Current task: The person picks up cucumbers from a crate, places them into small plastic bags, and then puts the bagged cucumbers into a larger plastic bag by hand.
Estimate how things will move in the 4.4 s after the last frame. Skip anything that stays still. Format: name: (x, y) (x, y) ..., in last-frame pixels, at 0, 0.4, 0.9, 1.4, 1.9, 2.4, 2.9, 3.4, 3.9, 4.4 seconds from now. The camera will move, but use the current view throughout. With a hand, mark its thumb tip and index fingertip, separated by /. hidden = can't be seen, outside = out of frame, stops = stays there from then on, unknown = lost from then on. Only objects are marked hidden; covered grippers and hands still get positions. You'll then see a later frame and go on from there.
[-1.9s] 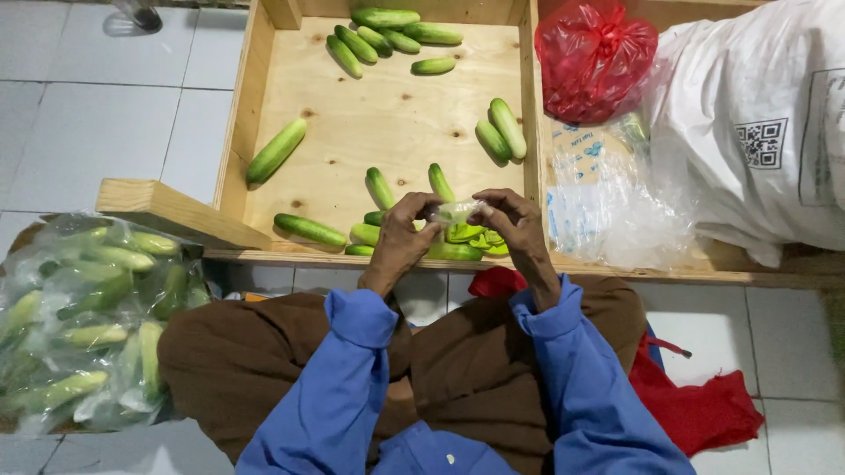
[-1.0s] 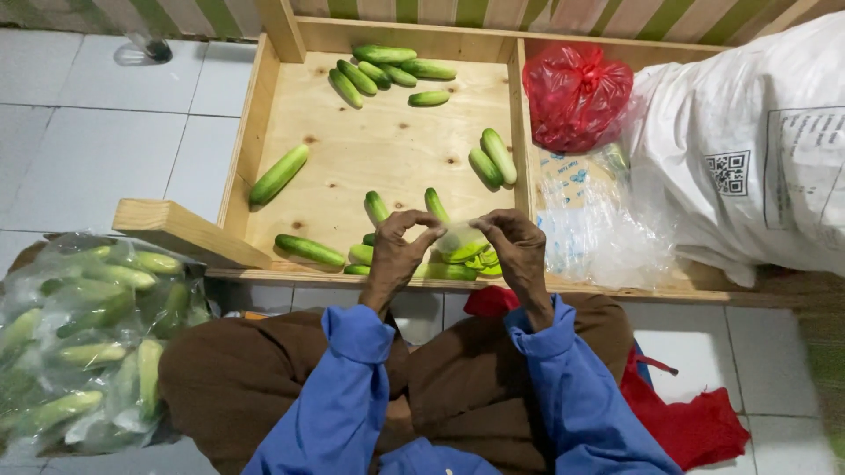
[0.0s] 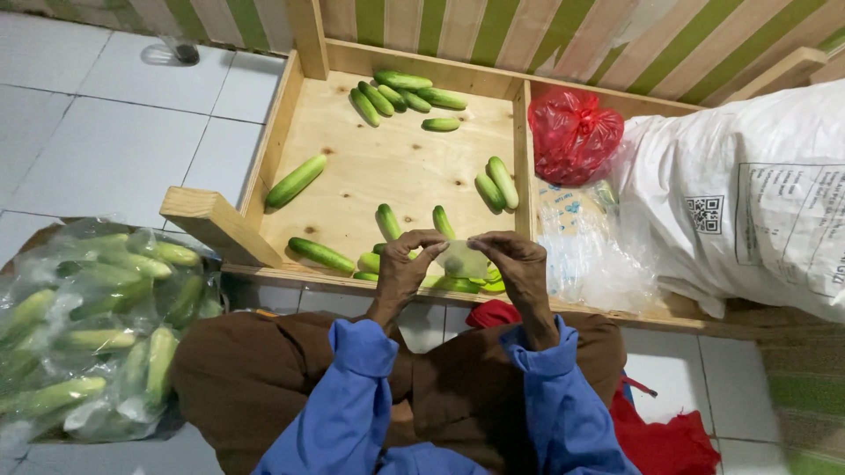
cucumber in a small clear bag: (456, 264) (452, 268) (455, 265) (461, 271) (453, 286) (454, 286) (447, 287) (443, 300) (434, 312) (438, 299)
left hand: (448, 246)/(443, 232) (444, 243)/(437, 228) (449, 256)/(434, 223) (466, 244)/(462, 245) (469, 254)/(460, 250) (458, 272)/(456, 258) (459, 260)/(462, 258) (458, 276)/(453, 244) (458, 287)/(457, 260) (450, 256)/(447, 265)
right hand: (474, 246)/(477, 238) (480, 245)/(481, 238) (484, 247)/(482, 239) (478, 247)/(476, 242) (467, 264)/(471, 236) (481, 263)/(473, 259) (456, 271)/(463, 253) (461, 285)/(471, 244) (453, 290)/(454, 277) (453, 274)/(446, 250)

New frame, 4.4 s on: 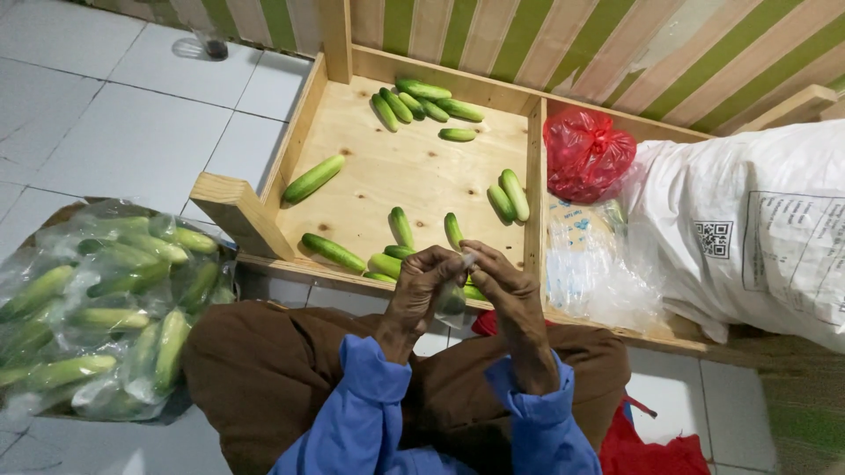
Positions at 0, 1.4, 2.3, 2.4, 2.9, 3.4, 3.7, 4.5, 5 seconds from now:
cucumber in a small clear bag: (452, 297) (449, 268) (454, 265) (450, 264) (446, 252) (436, 255) (438, 258) (434, 264) (428, 265)
left hand: (465, 257)/(462, 265) (450, 266)/(464, 272) (445, 268)/(441, 272) (441, 270)/(436, 269) (453, 245)/(456, 246) (421, 277)/(419, 278) (421, 289)/(429, 280) (415, 282)/(414, 274) (423, 283)/(422, 267)
right hand: (470, 272)/(465, 248) (469, 287)/(471, 281) (448, 289)/(447, 278) (447, 290)/(443, 278) (452, 271)/(451, 265) (436, 284)/(432, 279) (432, 282)/(428, 278) (421, 277)/(420, 270) (425, 273)/(424, 273)

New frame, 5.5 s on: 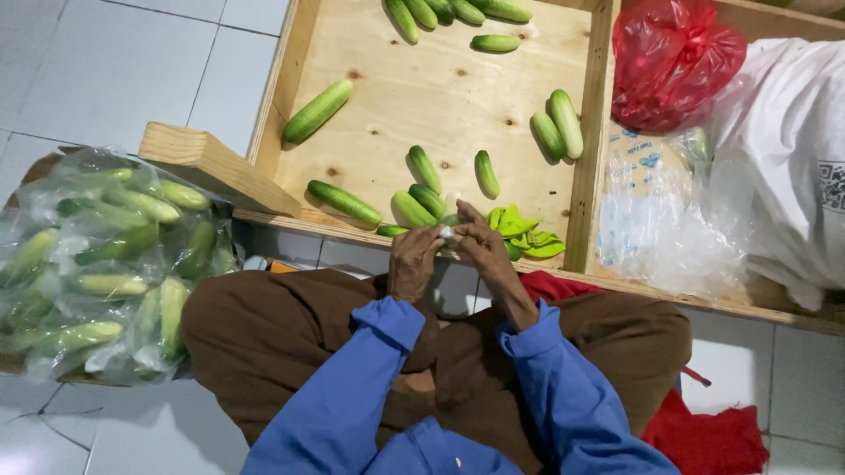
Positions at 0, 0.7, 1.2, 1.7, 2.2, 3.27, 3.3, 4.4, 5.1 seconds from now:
cucumber in a small clear bag: (453, 226) (453, 227) (447, 226) (453, 229) (465, 249) (125, 383) (115, 385) (49, 334) (30, 324)
left hand: (443, 240)/(445, 227) (441, 237)/(442, 230) (440, 239)/(442, 231) (449, 245)/(442, 233) (418, 233)/(422, 224) (70, 411)/(94, 394) (59, 413)/(82, 393) outside/(3, 364) outside
right hand: (450, 237)/(446, 236) (449, 235)/(453, 235) (448, 237)/(452, 235) (455, 239)/(457, 233) (468, 243)/(466, 240) (156, 382)/(143, 312) (142, 384)/(134, 312) (77, 395)/(34, 360) (76, 408)/(64, 347)

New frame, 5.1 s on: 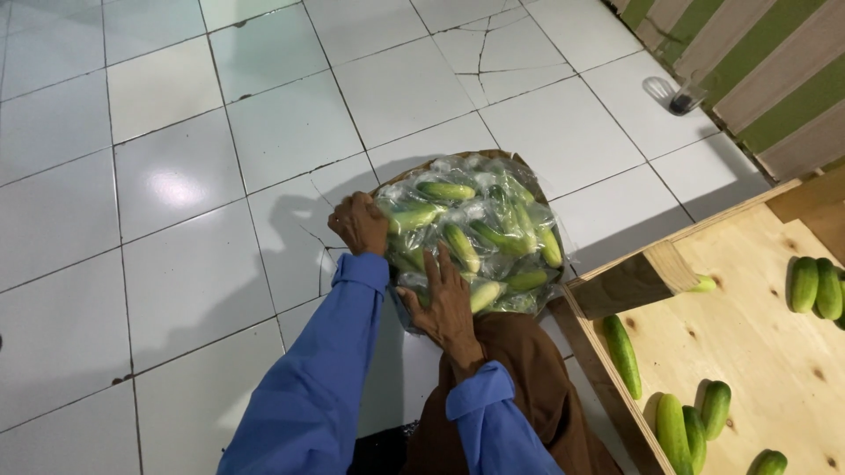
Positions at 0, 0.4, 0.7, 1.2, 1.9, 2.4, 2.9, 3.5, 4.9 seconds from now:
dark-tipped green cucumber: (693, 438) (693, 438) (693, 438) (693, 438) (693, 438) (693, 438) (719, 441) (718, 438) outside
left hand: (369, 207)/(369, 208) (386, 205)/(377, 207) (386, 213)/(377, 204) (460, 262)/(464, 245) (676, 434)/(694, 437) (684, 439)/(699, 441) (717, 435)/(704, 418) (740, 438)/(701, 415) outside
right hand: (398, 290)/(425, 252) (397, 294)/(425, 257) (401, 292)/(426, 260) (478, 289)/(488, 259) (695, 442)/(694, 428) (710, 457)/(718, 456) (710, 456)/(706, 455) outside outside

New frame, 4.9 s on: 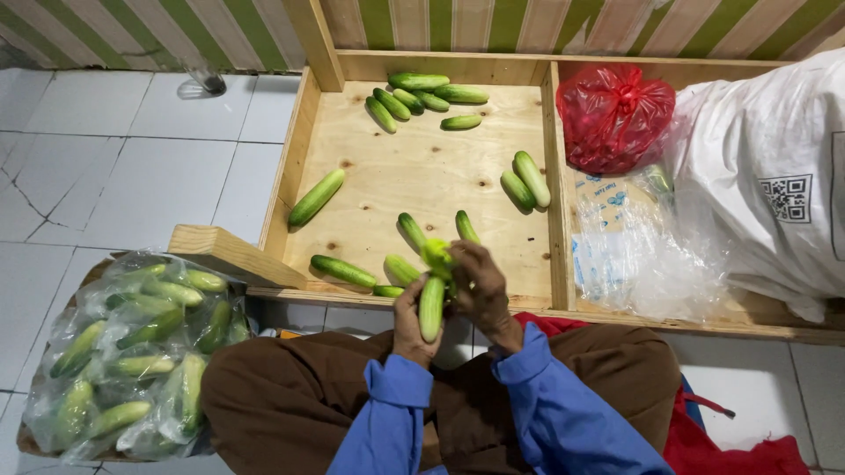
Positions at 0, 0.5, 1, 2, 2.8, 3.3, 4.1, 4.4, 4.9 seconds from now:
lime green cloth: (440, 257) (423, 272) (436, 268) (441, 272) (463, 315) (500, 239) (501, 263) stops
dark-tipped green cucumber: (432, 306) (418, 314) (426, 319) (439, 313) (405, 274) (429, 281) (459, 276) (524, 261) (567, 257)
left hand: (425, 269)/(436, 271) (413, 272)/(422, 266) (420, 282)/(428, 273) (432, 278)/(431, 270) (394, 257)/(386, 263) (421, 261)/(419, 257) (463, 258)/(459, 250) (539, 246)/(527, 245) (590, 251)/(571, 233)
right hand: (454, 266)/(445, 254) (444, 286)/(436, 268) (446, 286)/(440, 267) (457, 277)/(444, 264) (457, 291)/(461, 306) (505, 249)/(509, 230) (524, 255)/(527, 252) (576, 254)/(593, 246) (568, 256)/(580, 250)

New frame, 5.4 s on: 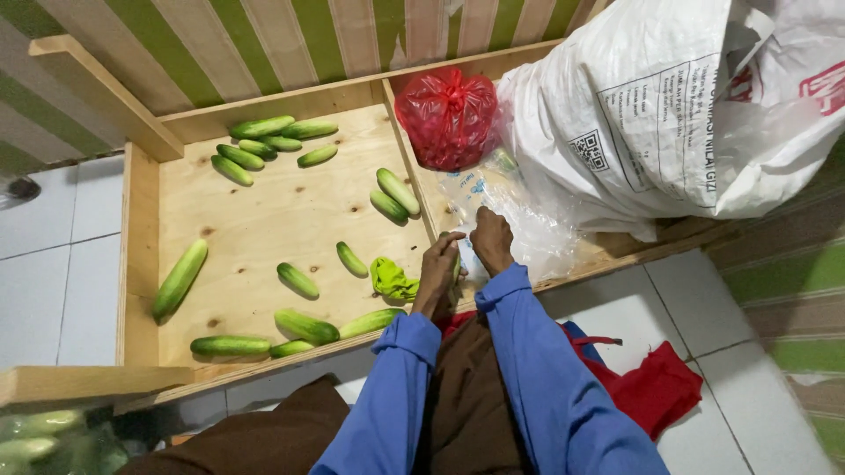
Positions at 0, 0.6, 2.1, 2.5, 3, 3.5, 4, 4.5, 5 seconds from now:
dark-tipped green cucumber: (454, 264) (344, 306) (338, 294) (349, 291) (341, 300) (339, 300) (346, 294) (340, 299) (326, 310)
small clear plastic bag: (470, 237) (370, 263) (253, 298) (268, 301) (269, 299) (271, 299) (277, 295) (282, 295) (277, 300)
left hand: (455, 243)/(463, 233) (331, 269)/(355, 278) (285, 294)/(288, 289) (294, 295)/(297, 286) (300, 298)/(302, 287) (300, 295)/(300, 293) (294, 290)/(300, 303) (305, 287)/(303, 304) (314, 288)/(314, 297)
right hand: (479, 231)/(480, 223) (385, 264)/(364, 265) (341, 305)/(329, 287) (344, 291)/(344, 277) (339, 309)/(337, 286) (339, 311)/(339, 283) (348, 299)/(347, 278) (339, 312)/(340, 286) (321, 326)/(319, 290)

